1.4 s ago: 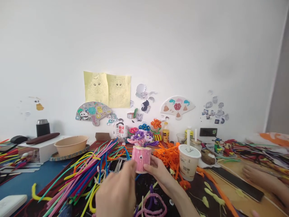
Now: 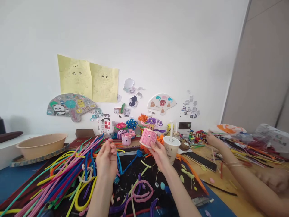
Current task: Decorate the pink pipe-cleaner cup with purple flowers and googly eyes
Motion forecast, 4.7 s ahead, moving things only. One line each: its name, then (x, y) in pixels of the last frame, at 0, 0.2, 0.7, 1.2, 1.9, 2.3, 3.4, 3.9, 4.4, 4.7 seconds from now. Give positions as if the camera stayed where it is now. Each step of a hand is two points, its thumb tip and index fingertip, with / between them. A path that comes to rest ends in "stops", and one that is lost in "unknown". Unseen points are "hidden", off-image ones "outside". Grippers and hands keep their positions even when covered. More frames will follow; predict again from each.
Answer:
pink pipe-cleaner cup with purple flowers: (149, 137) (151, 136) (148, 137) (145, 139) (143, 140) (144, 141) (137, 161) stops
left hand: (110, 140)/(114, 141) (111, 141)/(117, 149) (130, 153)/(125, 143) (137, 145)/(139, 152) (144, 151)/(144, 156) (112, 141)/(115, 144) unknown
right hand: (151, 142)/(149, 136) (153, 141)/(151, 137) (152, 141)/(148, 139) (149, 143)/(145, 139) (149, 144)/(144, 143) (147, 145)/(145, 139) (138, 169)/(137, 158) (140, 169)/(138, 159) (138, 169)/(137, 158) (141, 172)/(138, 162)

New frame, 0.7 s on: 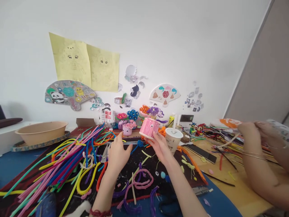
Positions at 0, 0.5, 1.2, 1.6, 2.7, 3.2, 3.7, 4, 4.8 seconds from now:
pink pipe-cleaner cup with purple flowers: (149, 127) (146, 130) (145, 131) (145, 131) (137, 151) stops
left hand: (130, 143)/(125, 133) (138, 135)/(140, 142) (145, 141)/(145, 146) (112, 131)/(115, 134) unknown
right hand: (153, 132)/(150, 129) (150, 134)/(147, 129) (151, 135)/(146, 133) (149, 136)/(146, 130) (138, 158)/(137, 148) (140, 158)/(138, 149) (138, 158)/(137, 148) (141, 161)/(139, 152) (147, 184)/(146, 182)

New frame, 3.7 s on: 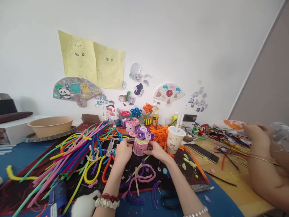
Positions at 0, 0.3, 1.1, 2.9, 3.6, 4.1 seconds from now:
left hand: (132, 139)/(130, 140) (126, 136)/(125, 143) (161, 179)/(169, 188) (142, 137)/(144, 141) (137, 132)/(137, 131) (107, 127)/(106, 124)
right hand: (141, 154)/(140, 144) (144, 156)/(142, 148) (151, 177)/(149, 175) unknown

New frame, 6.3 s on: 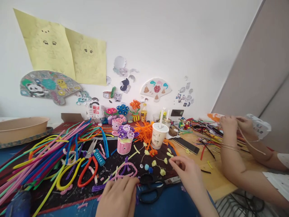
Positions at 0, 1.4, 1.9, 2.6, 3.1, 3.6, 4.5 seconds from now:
small light blue pom-pom: (147, 167) (147, 167) (147, 167) (147, 166) (137, 144) (138, 147) (131, 142)
left hand: (133, 186)/(142, 183) (121, 141)/(118, 142) (118, 140)/(117, 138) (120, 139)/(119, 141) (109, 137)/(114, 136) (121, 137)/(124, 137) (130, 143)/(129, 147)
right hand: (170, 160)/(169, 163) (129, 152)/(131, 143) (145, 147)/(144, 145) (149, 167)/(149, 168) (137, 145)/(136, 146) (139, 147)/(138, 152) (131, 144)/(130, 143)

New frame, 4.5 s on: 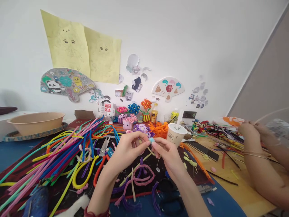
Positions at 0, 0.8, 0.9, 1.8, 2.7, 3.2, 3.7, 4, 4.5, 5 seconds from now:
small light blue pom-pom: (152, 140) (152, 142) (152, 142) (152, 144) (154, 142) (155, 144) stops
left hand: (152, 142)/(149, 146) (147, 145)/(150, 147) (146, 145)/(150, 149) (149, 146)/(151, 149) (151, 144)/(151, 145) (153, 145)/(153, 145) (154, 145)/(152, 146) (156, 147)/(156, 145) (154, 145)/(152, 146) (156, 145)/(153, 147)
right hand: (151, 142)/(149, 142) (149, 144)/(149, 144) (150, 144)/(149, 144) (151, 145)/(150, 148) (154, 146)/(152, 143) (155, 144)/(149, 147) (156, 146)/(151, 157) (157, 145)/(152, 155) (157, 146)/(155, 145) (155, 147)/(156, 147)

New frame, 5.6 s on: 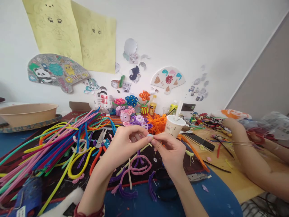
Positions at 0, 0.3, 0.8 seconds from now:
left hand: (154, 137)/(150, 140) (151, 136)/(149, 133) (149, 135)/(149, 132)

